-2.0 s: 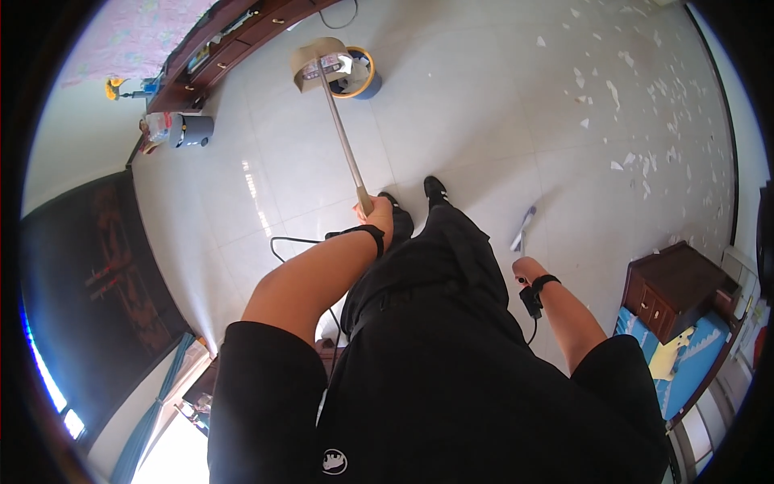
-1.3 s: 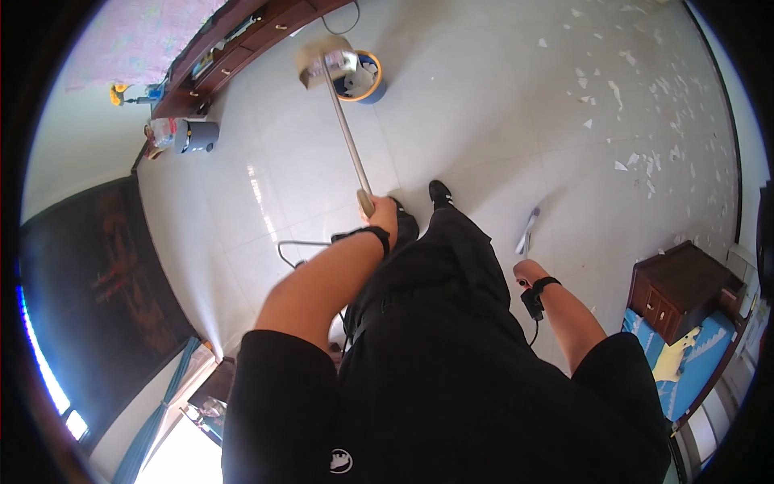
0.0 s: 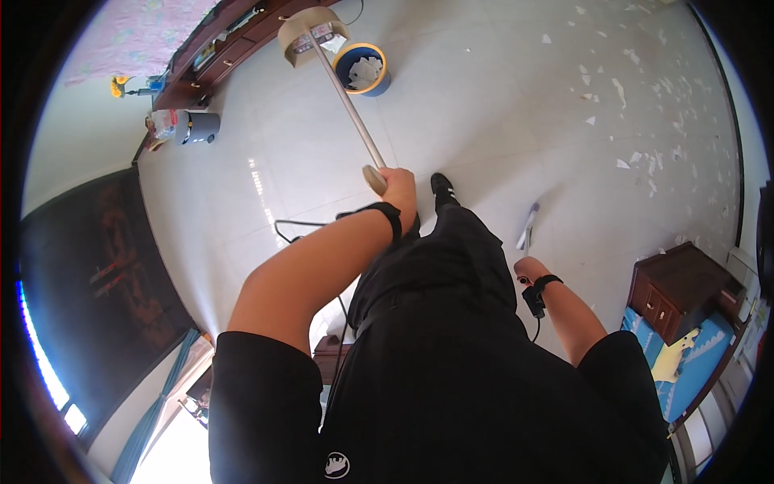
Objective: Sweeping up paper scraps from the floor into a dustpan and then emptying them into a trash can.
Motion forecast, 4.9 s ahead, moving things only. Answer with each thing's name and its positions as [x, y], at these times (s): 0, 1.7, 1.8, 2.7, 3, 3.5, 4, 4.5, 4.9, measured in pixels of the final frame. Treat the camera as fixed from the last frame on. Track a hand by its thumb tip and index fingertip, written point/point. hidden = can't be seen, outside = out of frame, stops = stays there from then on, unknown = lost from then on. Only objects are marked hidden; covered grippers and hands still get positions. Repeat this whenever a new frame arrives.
tan long-handled dustpan: [311, 36] [367, 157] [372, 152] [460, 7] [532, 3] [674, 117] [704, 271] [678, 339] [664, 349]
broom with purple bristles: [528, 226] [442, 53] [437, 44] outside [640, 76] [648, 266] [656, 306] [640, 360] [636, 390]
left hand: [388, 203]/[391, 199] [311, 205]/[308, 210] [315, 203]/[312, 208] [423, 32]/[417, 37] [496, 8]/[488, 10] [677, 90]/[671, 83] [725, 243]/[725, 238] [708, 322]/[707, 322] [694, 335]/[694, 334]
right hand: [518, 276]/[519, 280] [550, 132]/[560, 146] [549, 123]/[558, 138] [641, 77]/[648, 88] [638, 186]/[630, 197] [621, 269]/[621, 268] [641, 304]/[636, 298] [634, 348]/[636, 342] [624, 388]/[624, 387]

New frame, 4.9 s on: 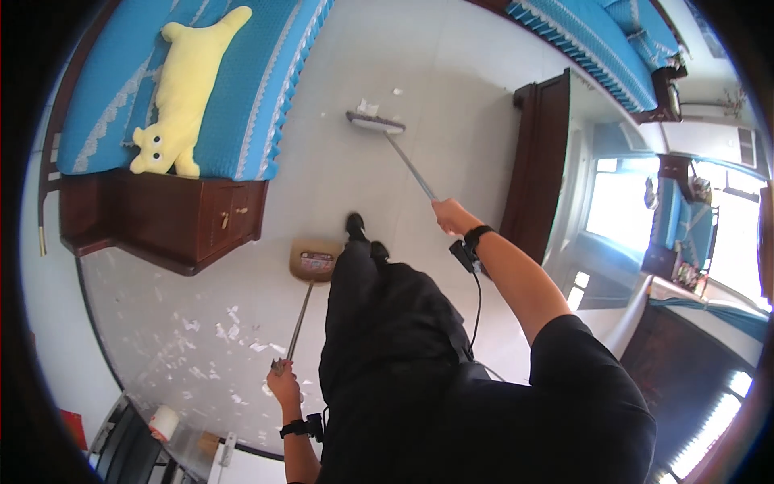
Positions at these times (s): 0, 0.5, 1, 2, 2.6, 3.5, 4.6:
tan long-handled dustpan: [314, 260] [292, 197] [287, 145] [363, 36] [314, 49] [302, 58] [306, 141]
broom with purple bristles: [376, 123] [293, 101] [279, 89] [434, 37] [323, 51] [314, 57] [414, 96]
left hand: [289, 367]/[291, 368] [269, 283]/[271, 287] [265, 227]/[263, 229] [310, 38]/[302, 45] [303, 53]/[292, 61] [284, 64]/[280, 69] [288, 239]/[291, 242]
right hand: [429, 201]/[435, 221] [422, 129]/[439, 135] [378, 69]/[389, 70] [448, 110]/[449, 129] [383, 123]/[384, 133] [377, 128]/[376, 138] [505, 141]/[513, 150]

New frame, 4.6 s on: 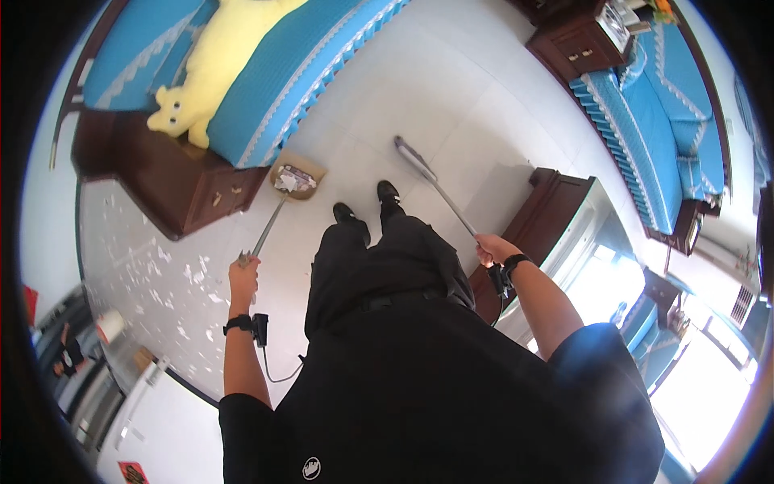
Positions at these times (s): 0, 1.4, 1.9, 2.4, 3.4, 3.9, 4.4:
tan long-handled dustpan: [296, 178] [277, 353] [259, 340] [237, 353] [208, 334] [204, 326] [209, 330]
broom with purple bristles: [415, 160] [238, 309] [216, 295] [199, 308] [178, 287] [186, 278] [173, 298]
left hand: [256, 260]/[258, 262] [326, 391]/[326, 388] [299, 386]/[300, 382] [276, 393]/[276, 390] [239, 383]/[239, 380] stops
right hand: [476, 237]/[478, 249] [298, 294]/[315, 287] [258, 296]/[258, 296] [227, 298]/[234, 302] [200, 285]/[203, 290] [214, 279]/[214, 285] [194, 291]/[196, 293]

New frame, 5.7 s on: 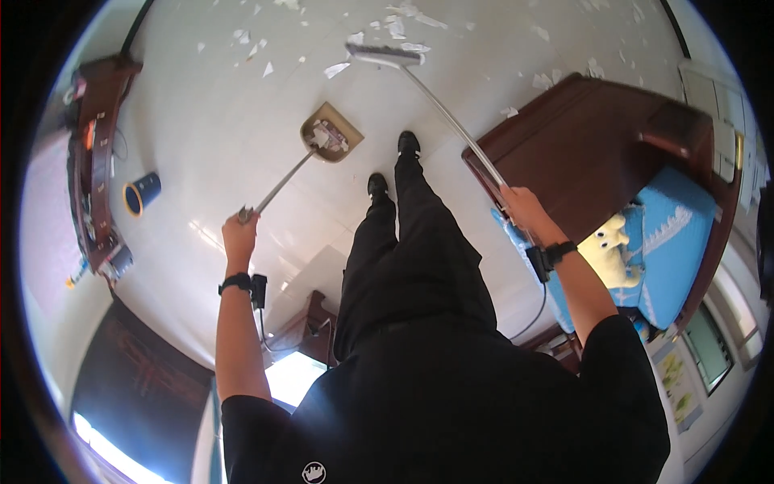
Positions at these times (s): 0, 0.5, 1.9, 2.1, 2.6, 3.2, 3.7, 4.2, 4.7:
tan long-handled dustpan: [330, 133] [294, 186] [273, 175] [267, 173] [230, 171] [168, 143] [138, 134] [130, 152] [128, 172]
broom with purple bristles: [385, 57] [320, 222] [323, 96] [274, 111] [254, 103] [211, 62] [155, 82] [122, 100] [188, 84]
left hand: [255, 216]/[255, 220] [262, 218]/[261, 218] [247, 247]/[249, 250] [249, 255]/[251, 256] [230, 276]/[234, 274] [165, 236]/[170, 235] [129, 194]/[133, 198] [129, 202]/[132, 206] [133, 215]/[136, 216]
right hand: [503, 187]/[508, 209] [461, 224]/[475, 221] [449, 32]/[468, 27] [408, 40]/[434, 33] [362, 51]/[382, 45] [307, 6]/outside [187, 7]/outside [158, 45]/[173, 34] [225, 33]/[244, 19]

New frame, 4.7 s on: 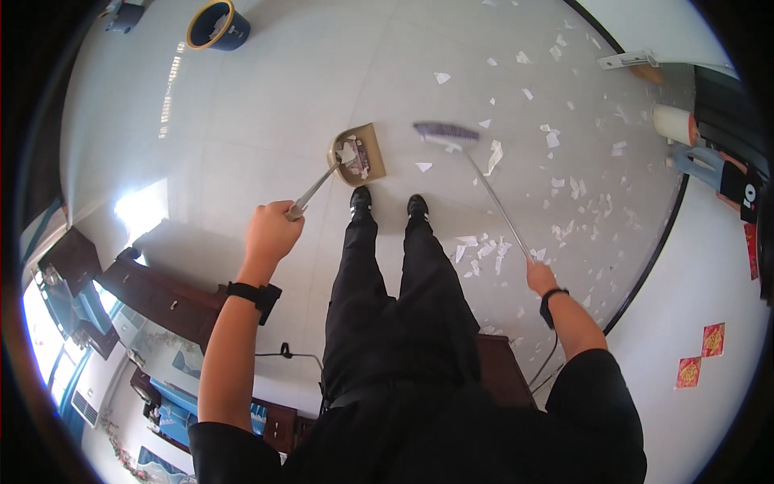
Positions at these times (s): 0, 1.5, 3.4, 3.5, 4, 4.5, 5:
tan long-handled dustpan: [357, 155] [376, 172] [420, 145] [421, 142] [414, 111] [421, 51] [457, 19]
broom with purple bristles: [446, 133] [463, 174] [539, 201] [541, 199] [504, 35] [582, 63] outside
left hand: [297, 216]/[296, 219] [313, 214]/[308, 219] [340, 191]/[330, 198] [339, 192]/[328, 200] [335, 199]/[328, 206] [338, 122]/[336, 122] [445, 70]/[438, 77]
right hand: [526, 260]/[533, 270] [544, 311]/[548, 319] [568, 304]/[570, 313] [569, 307]/[570, 317] [567, 164]/[569, 177] [631, 147]/[635, 160] [609, 28]/[615, 40]

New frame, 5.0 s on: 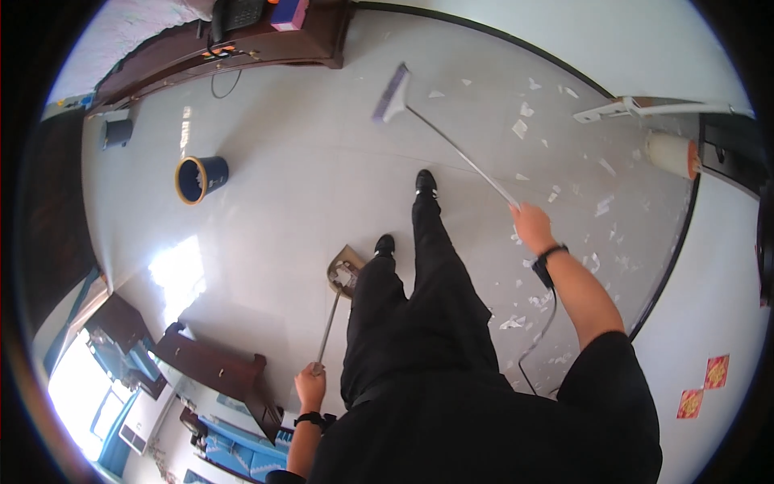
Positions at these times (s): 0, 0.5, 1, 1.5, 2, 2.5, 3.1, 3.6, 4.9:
tan long-handled dustpan: [345, 272] [359, 233] [343, 186] [336, 99] [324, 84] [372, 74] [539, 14] [598, 19] [618, 43]
broom with purple bristles: [393, 93] [403, 24] [514, 109] [364, 28] [452, 58] [548, 76] [574, 66] [594, 134] [624, 150]
left hand: [320, 368]/[320, 367] [345, 357]/[345, 354] [298, 310]/[298, 308] [272, 189]/[271, 191] [250, 156]/[247, 162] [262, 120]/[264, 123] outside outside outside
right hand: [513, 206]/[523, 213] [500, 101]/[507, 109] [588, 227]/[595, 241] [462, 124]/[468, 134] [533, 166]/[538, 173] [591, 209]/[593, 225] [581, 172]/[578, 179] [595, 246]/[591, 260] [619, 235]/[614, 244]

